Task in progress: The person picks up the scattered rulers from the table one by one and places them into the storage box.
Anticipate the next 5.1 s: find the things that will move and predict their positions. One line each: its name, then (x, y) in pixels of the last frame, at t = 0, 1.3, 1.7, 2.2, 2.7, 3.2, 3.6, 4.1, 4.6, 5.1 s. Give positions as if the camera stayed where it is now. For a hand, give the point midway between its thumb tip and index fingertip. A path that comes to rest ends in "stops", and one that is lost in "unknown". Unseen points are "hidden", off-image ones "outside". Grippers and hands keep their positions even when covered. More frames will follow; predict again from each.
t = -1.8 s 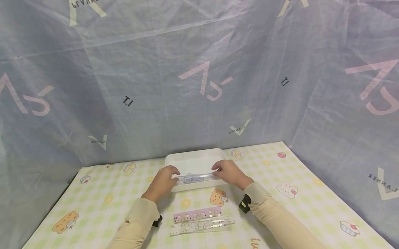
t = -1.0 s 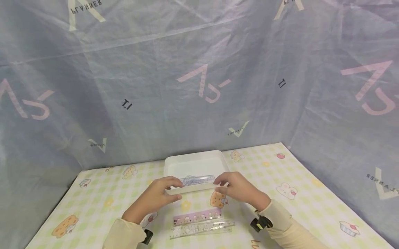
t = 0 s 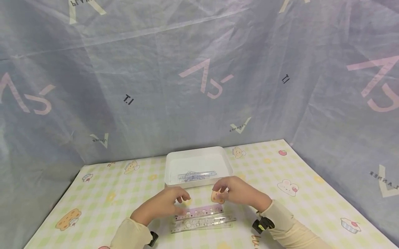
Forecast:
pink patterned ruler: (199, 212) (199, 212) (199, 212) (200, 206) (200, 202) (200, 203) (200, 202) (199, 198) (198, 191) (197, 173)
left hand: (189, 207) (187, 218) (186, 218) (185, 210) (185, 206) (185, 205) (185, 205) (183, 200) (182, 194) (181, 176)
right hand: (215, 196) (215, 208) (215, 208) (217, 199) (217, 203) (217, 205) (217, 203) (215, 197) (214, 190) (213, 174)

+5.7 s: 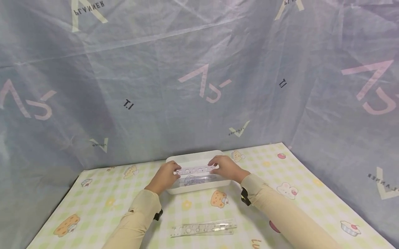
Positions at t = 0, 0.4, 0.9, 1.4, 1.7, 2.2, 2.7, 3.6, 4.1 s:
left hand: (181, 174) (181, 176) (182, 175) (183, 177) (186, 180) (183, 192) (189, 210) (184, 229) (183, 231)
right hand: (210, 170) (211, 171) (212, 172) (211, 173) (212, 175) (217, 187) (219, 199) (220, 220) (225, 227)

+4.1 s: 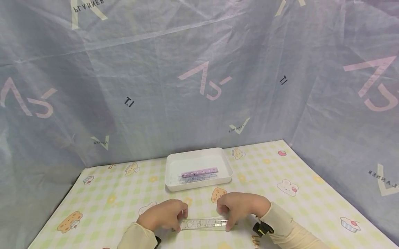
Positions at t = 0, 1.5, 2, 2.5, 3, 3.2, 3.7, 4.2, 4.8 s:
short clear patterned ruler: (205, 223) (205, 224) (201, 215) (199, 213) (199, 211) (199, 211) (199, 206) (198, 199) (198, 184)
left hand: (184, 226) (187, 228) (180, 216) (180, 214) (183, 215) (183, 214) (183, 209) (181, 201) (182, 186)
right hand: (225, 223) (224, 225) (223, 220) (218, 218) (218, 214) (218, 214) (220, 207) (216, 200) (216, 184)

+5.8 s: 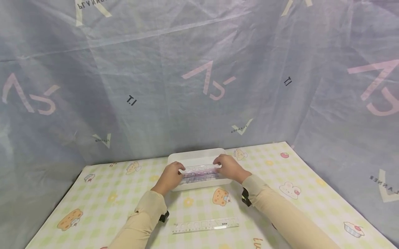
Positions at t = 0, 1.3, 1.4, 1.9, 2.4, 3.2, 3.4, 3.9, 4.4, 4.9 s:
left hand: (185, 173) (185, 178) (186, 180) (189, 203) (188, 220) (185, 232) stops
right hand: (215, 168) (214, 173) (214, 175) (221, 193) (225, 207) (228, 226) stops

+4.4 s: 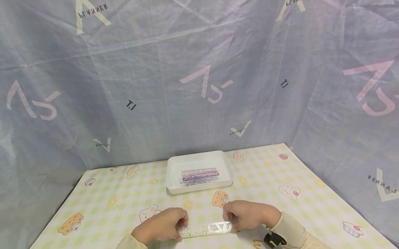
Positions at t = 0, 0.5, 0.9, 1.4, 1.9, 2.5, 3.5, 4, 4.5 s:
long clear ruler: (206, 230) (206, 230) (205, 227) (206, 222) (204, 219) (204, 215) (204, 208) (204, 201) (201, 174)
left hand: (184, 236) (184, 235) (185, 233) (186, 229) (187, 227) (182, 220) (179, 211) (179, 203) (179, 178)
right hand: (230, 227) (230, 227) (229, 223) (227, 210) (227, 210) (227, 209) (227, 207) (226, 198) (222, 174)

